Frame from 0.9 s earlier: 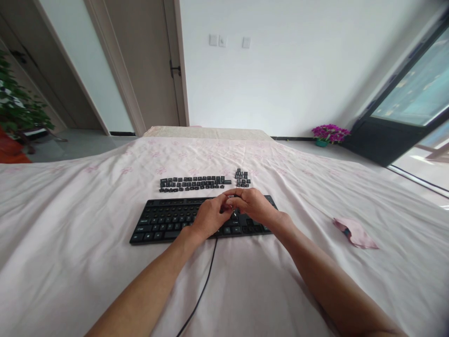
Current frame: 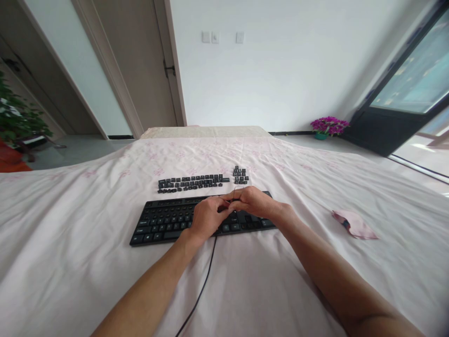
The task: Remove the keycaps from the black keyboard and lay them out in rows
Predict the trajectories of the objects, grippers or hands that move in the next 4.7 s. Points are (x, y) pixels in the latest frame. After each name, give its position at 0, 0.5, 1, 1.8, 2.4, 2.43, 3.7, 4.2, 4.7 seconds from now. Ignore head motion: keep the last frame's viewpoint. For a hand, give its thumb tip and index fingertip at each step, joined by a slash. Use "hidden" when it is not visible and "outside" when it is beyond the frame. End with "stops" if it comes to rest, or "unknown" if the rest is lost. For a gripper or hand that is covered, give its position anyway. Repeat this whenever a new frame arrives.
wire keycap puller: (234, 195) (231, 198) (229, 204) (236, 195) (235, 187) (234, 187) (231, 196) hidden hidden
large black Enter keycap: hidden hidden hidden hidden hidden hidden (232, 208) (233, 187) (229, 170)
left hand: (231, 209)/(230, 208) (226, 211)/(229, 207) (228, 210)/(226, 211) (232, 213)/(228, 207) (231, 206)/(231, 208) (231, 206)/(231, 206) (213, 197)/(217, 189) (214, 199)/(219, 191) (214, 199)/(220, 193)
right hand: (229, 208)/(219, 203) (230, 207)/(220, 202) (225, 212)/(221, 209) (227, 195)/(227, 204) (234, 183)/(229, 198) (233, 183)/(228, 198) (231, 210)/(230, 204) (236, 183)/(232, 183) (231, 167)/(228, 168)

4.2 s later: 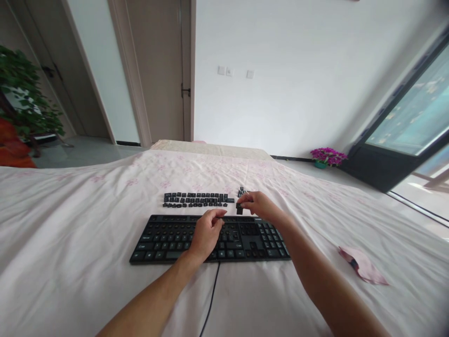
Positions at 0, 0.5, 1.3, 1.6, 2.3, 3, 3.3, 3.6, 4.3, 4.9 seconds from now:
wire keycap puller: hidden hidden hidden hidden (249, 197) (157, 216) (150, 216) (141, 222) (146, 219) (152, 223)
large black Enter keycap: (239, 210) (234, 191) (231, 194) stops
left hand: (221, 220)/(227, 212) (221, 220)/(228, 214) (221, 221)/(228, 216) (221, 220)/(228, 215) (181, 198)/(188, 195) (145, 215)/(157, 211) (148, 218)/(160, 213) (138, 224)/(148, 219) (148, 244)/(147, 233) (148, 237)/(150, 239)
right hand: (243, 206)/(238, 205) (237, 188)/(234, 188) (234, 191)/(232, 190) (235, 180)/(236, 187) (240, 185)/(235, 197) (154, 208)/(154, 220) (140, 215)/(150, 223) (133, 221)/(144, 228) (128, 225)/(136, 233) (135, 224)/(142, 235)

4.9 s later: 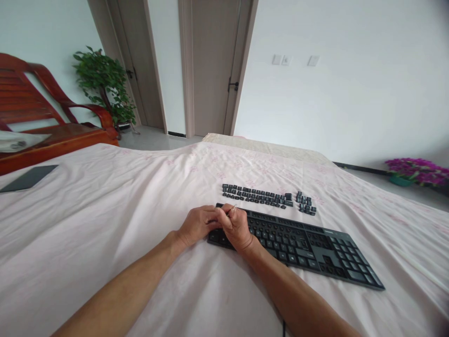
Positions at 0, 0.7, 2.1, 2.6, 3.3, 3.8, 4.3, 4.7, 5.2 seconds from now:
wire keycap puller: (230, 211) (238, 207) hidden hidden (227, 210) (227, 212) (237, 217) (244, 215) (230, 210)
wide black keycap: hidden (222, 214) (225, 180) stops
left hand: (225, 222)/(224, 224) (221, 217)/(223, 211) (216, 202)/(217, 196) (216, 201)/(218, 198) (223, 214)/(225, 217) (226, 220)/(225, 224) (231, 224)/(231, 226) (230, 223)/(231, 221) (228, 214)/(224, 195)
right hand: (218, 209)/(220, 219) (230, 205)/(224, 214) (230, 180)/(228, 179) (230, 174)/(230, 178) (227, 208)/(225, 217) (217, 217)/(219, 224) (229, 213)/(228, 226) (237, 209)/(231, 221) (231, 210)/(229, 209)

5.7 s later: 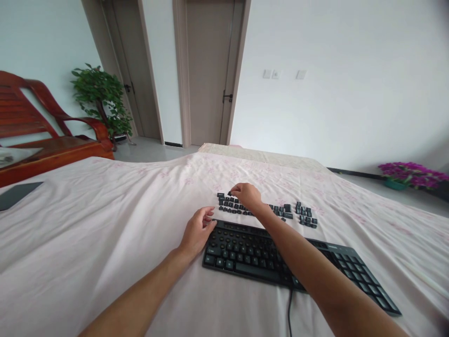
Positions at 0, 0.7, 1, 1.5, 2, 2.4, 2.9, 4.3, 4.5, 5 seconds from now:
wire keycap puller: hidden hidden hidden (234, 227) (234, 232) (241, 240) (255, 237) hidden hidden hidden
small black keycap: hidden hidden hidden hidden hidden hidden (241, 250) (235, 192) (233, 192) (233, 197)
left hand: (214, 221)/(214, 208) (214, 221)/(216, 212) (214, 221)/(218, 215) (226, 240)/(231, 238) (228, 247)/(230, 248) (235, 247)/(234, 249) (230, 247)/(235, 240) (215, 224)/(217, 208) stops
right hand: (234, 193)/(232, 194) (229, 193)/(229, 193) (233, 182)/(230, 192) (231, 225)/(224, 234) (222, 237)/(221, 245) (231, 236)/(229, 249) (245, 231)/(232, 237) (237, 192)/(236, 191) (235, 193)/(234, 192) (235, 189)/(236, 192)

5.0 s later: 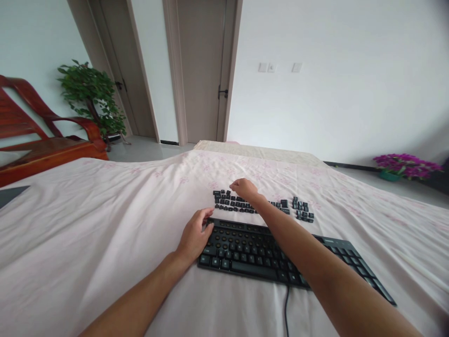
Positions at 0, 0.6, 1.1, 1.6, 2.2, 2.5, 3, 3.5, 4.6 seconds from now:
wire keycap puller: hidden (239, 227) (242, 230) (246, 239) (262, 236) (240, 222) (230, 225) (226, 230) hidden
small black keycap: hidden hidden hidden hidden (243, 243) (235, 238) (226, 232) (228, 238) (232, 192)
left hand: (210, 223)/(215, 208) (224, 237)/(230, 234) (233, 244)/(233, 244) (235, 245)/(234, 249) (233, 252)/(238, 236) (228, 251)/(235, 230) (223, 238)/(225, 216) (210, 220)/(211, 206) (207, 218)/(213, 213)
right hand: (231, 185)/(232, 189) (238, 219)/(230, 227) (227, 235)/(225, 242) (232, 235)/(232, 249) (251, 226)/(240, 237) (238, 223)/(234, 228) (231, 239)/(230, 239) (234, 237)/(228, 236) (236, 191)/(232, 191)

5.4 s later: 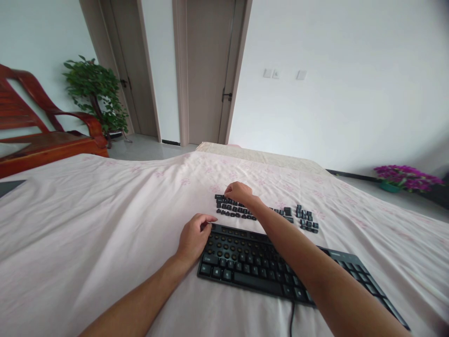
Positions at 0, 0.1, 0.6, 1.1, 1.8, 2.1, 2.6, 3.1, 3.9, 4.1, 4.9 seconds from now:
wire keycap puller: hidden hidden hidden hidden hidden hidden hidden (256, 243) (255, 247) (260, 253) (250, 235)
left hand: (209, 224)/(216, 219) (209, 224)/(216, 218) (209, 224)/(217, 219) (208, 224)/(217, 219) (209, 224)/(216, 220) (209, 224)/(216, 220) (209, 225)/(217, 221) (227, 237)/(236, 237) (243, 261)/(244, 258) (246, 258)/(246, 261) (233, 241)/(239, 229)
right hand: (228, 195)/(227, 195) (230, 193)/(228, 193) (233, 197)/(231, 196) (236, 198)/(237, 197) (238, 196)/(233, 194) (238, 198)/(233, 194) (240, 185)/(238, 193) (252, 232)/(250, 241) (238, 248)/(239, 257) (246, 248)/(246, 263) (249, 236)/(247, 242)

